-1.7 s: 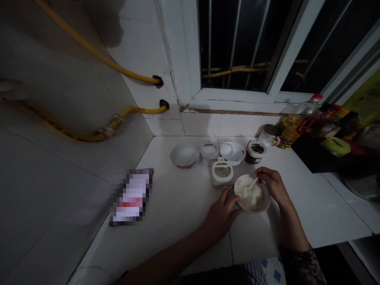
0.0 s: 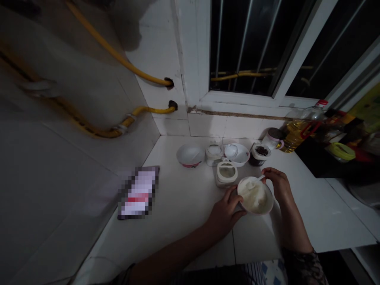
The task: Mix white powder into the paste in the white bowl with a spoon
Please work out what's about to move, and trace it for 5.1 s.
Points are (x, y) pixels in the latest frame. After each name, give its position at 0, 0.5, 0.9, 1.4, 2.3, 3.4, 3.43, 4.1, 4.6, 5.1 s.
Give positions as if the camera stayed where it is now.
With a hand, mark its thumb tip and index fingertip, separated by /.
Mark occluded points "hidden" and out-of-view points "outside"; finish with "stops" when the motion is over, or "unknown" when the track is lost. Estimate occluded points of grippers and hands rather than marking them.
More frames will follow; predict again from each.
small white plastic spoon: (256, 181) (236, 169) (247, 172) (248, 191) (260, 181) (231, 174) (231, 174) (251, 186) (252, 188) (255, 188)
right hand: (265, 173)/(262, 174) (249, 170)/(244, 169) (262, 167)/(258, 168) (253, 182)/(248, 187) (266, 174)/(263, 174) (244, 180)/(233, 179) (245, 179)/(234, 178) (257, 179)/(252, 182) (257, 178)/(252, 183) (260, 177)/(256, 181)

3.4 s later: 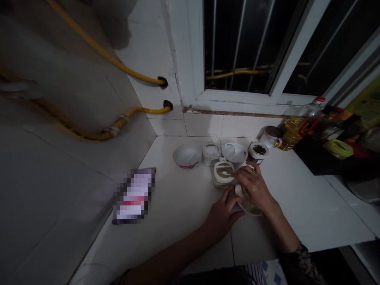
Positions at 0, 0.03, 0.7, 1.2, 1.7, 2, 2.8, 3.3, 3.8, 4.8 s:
small white plastic spoon: (229, 174) (229, 174) (249, 186) (250, 187) (253, 188) (248, 188) (257, 181) (233, 170) (253, 181) (248, 185)
right hand: (242, 179)/(230, 179) (243, 179)/(232, 178) (255, 178)/(250, 181) (255, 178)/(251, 182) (258, 176)/(254, 180) (254, 179)/(249, 183) (264, 173)/(262, 174) (245, 171)/(239, 172) (261, 173)/(256, 176) (253, 179)/(249, 183)

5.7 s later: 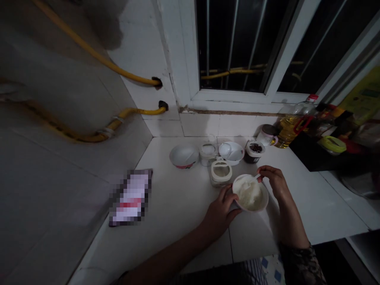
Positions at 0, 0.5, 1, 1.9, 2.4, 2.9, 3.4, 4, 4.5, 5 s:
small white plastic spoon: (254, 179) (253, 177) (234, 165) (243, 190) (253, 178) (252, 178) (229, 169) (245, 190) (250, 187) (248, 191)
right hand: (260, 171)/(258, 173) (260, 170)/(258, 171) (249, 163)/(245, 163) (249, 178)/(244, 183) (259, 171)/(256, 172) (259, 170)/(256, 171) (241, 170)/(235, 171) (251, 180)/(246, 184) (256, 176)/(252, 179) (255, 178)/(251, 181)

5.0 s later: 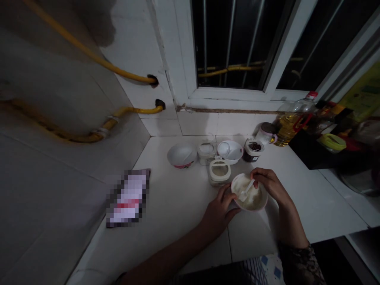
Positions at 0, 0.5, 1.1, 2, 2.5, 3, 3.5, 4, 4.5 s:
small white plastic spoon: (247, 190) (251, 182) (234, 166) (248, 191) (251, 189) (256, 176) (234, 166) (240, 171) (246, 189)
right hand: (254, 177)/(251, 180) (259, 172)/(255, 174) (250, 162)/(246, 163) (253, 182)/(249, 188) (256, 177)/(252, 182) (261, 170)/(258, 170) (250, 161)/(246, 162) (255, 167)/(250, 169) (249, 183)/(245, 187)

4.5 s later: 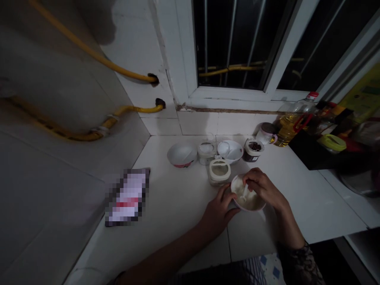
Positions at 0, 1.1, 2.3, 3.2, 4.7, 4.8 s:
small white plastic spoon: (245, 189) (253, 179) (246, 168) (246, 172) (248, 181) (249, 180)
right hand: (249, 183)/(244, 187) (260, 171)/(257, 173) (256, 159)/(253, 160) (257, 161)/(253, 165) (252, 170)/(250, 174) (254, 169)/(251, 172)

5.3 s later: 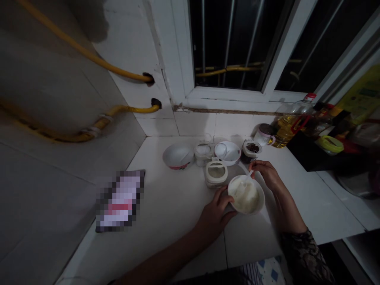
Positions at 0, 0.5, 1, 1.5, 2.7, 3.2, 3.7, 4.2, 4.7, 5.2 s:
small white plastic spoon: (248, 177) (248, 178) (245, 174) (225, 171) (248, 178) (247, 178) (246, 177) (235, 167) (238, 170) (238, 190)
right hand: (253, 169)/(249, 171) (253, 168)/(249, 170) (253, 167)/(250, 167) (241, 173)/(233, 173) (253, 170)/(250, 171) (253, 169)/(249, 170) (253, 169)/(249, 170) (249, 161)/(245, 162) (254, 166)/(248, 168) (244, 182)/(237, 187)

